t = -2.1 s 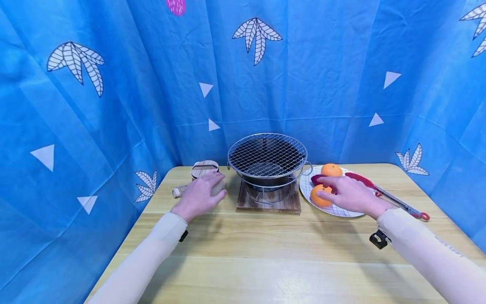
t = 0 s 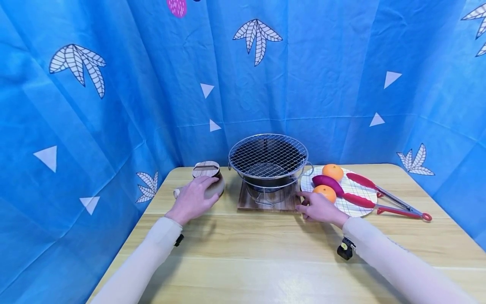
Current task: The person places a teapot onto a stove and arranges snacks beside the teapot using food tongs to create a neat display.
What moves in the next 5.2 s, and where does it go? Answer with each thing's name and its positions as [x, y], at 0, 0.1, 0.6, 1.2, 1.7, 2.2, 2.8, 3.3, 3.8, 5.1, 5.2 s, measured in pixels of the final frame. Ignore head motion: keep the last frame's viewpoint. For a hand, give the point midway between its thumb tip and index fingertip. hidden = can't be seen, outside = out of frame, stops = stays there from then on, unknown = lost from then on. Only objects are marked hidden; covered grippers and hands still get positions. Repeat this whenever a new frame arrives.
left hand: [215, 186] [214, 185] [203, 181] [187, 179] [183, 183] [184, 191] stops

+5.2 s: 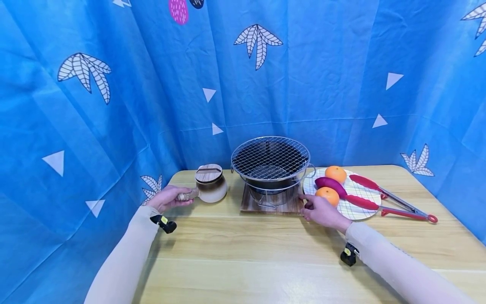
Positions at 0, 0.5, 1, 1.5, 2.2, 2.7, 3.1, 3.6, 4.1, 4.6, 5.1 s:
brown and cream ceramic teapot with wooden lid: [211, 183] [211, 183] [209, 182] [205, 172] [204, 158] [203, 148] [206, 141] [215, 134] [227, 129] [240, 128] [251, 129]
left hand: [188, 191] [189, 191] [186, 190] [182, 180] [178, 166] [178, 155] [182, 147] [189, 139] [201, 134] [214, 132] [225, 132]

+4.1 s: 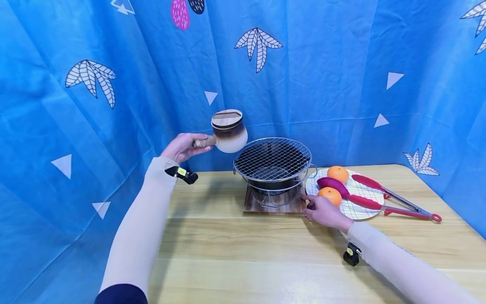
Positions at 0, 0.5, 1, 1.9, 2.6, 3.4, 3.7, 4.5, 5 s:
brown and cream ceramic teapot with wooden lid: [229, 131] [241, 130] [252, 131] [259, 133] stops
left hand: [204, 136] [216, 134] [227, 134] [236, 136] [237, 137] [237, 137] [236, 136] [223, 137] [215, 146]

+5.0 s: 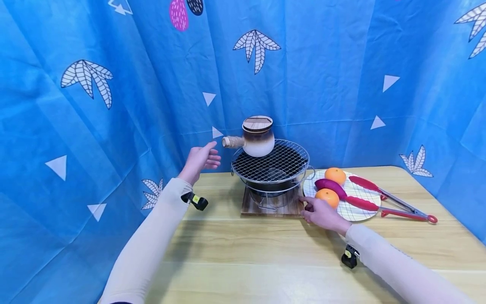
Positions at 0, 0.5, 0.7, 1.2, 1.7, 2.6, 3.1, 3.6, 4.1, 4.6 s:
left hand: [214, 148] [213, 165] [215, 174] [223, 192] [231, 203] [241, 208] stops
right hand: [298, 205] [298, 206] [298, 206] [298, 206] [298, 205] [298, 205] [298, 206] [303, 205] [320, 202] [342, 199]

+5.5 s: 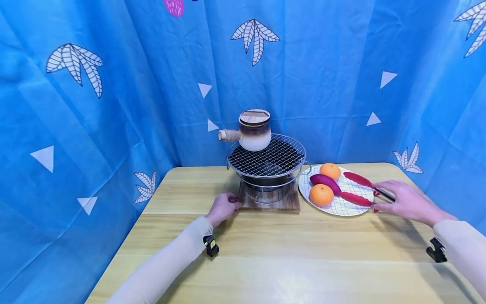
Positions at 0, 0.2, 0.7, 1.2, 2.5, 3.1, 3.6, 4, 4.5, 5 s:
red and steel food tongs: [379, 197] [379, 197] [379, 196] [379, 197] [378, 188] [375, 181] [370, 177] [364, 175] stops
right hand: [370, 196] [373, 198] [376, 204] [377, 206] [379, 191] [378, 185] [374, 181] [369, 179] stops

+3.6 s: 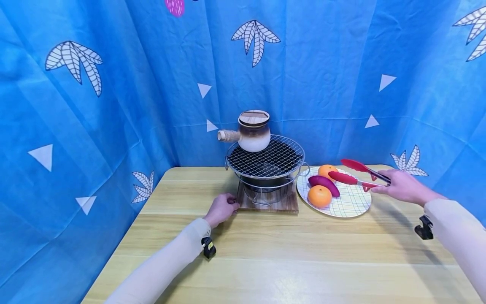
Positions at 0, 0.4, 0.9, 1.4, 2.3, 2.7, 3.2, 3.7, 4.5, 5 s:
red and steel food tongs: [368, 178] [362, 177] [360, 176] [359, 176] [358, 177] [359, 176] [358, 176] [360, 175] [364, 160] [362, 152]
orange mandarin: [328, 173] [328, 173] [328, 173] [328, 173] [328, 172] [330, 171] [329, 172] [330, 171] [331, 157] [327, 148]
right hand: [371, 182] [367, 180] [364, 179] [363, 180] [362, 180] [363, 180] [363, 181] [365, 179] [371, 164] [368, 154]

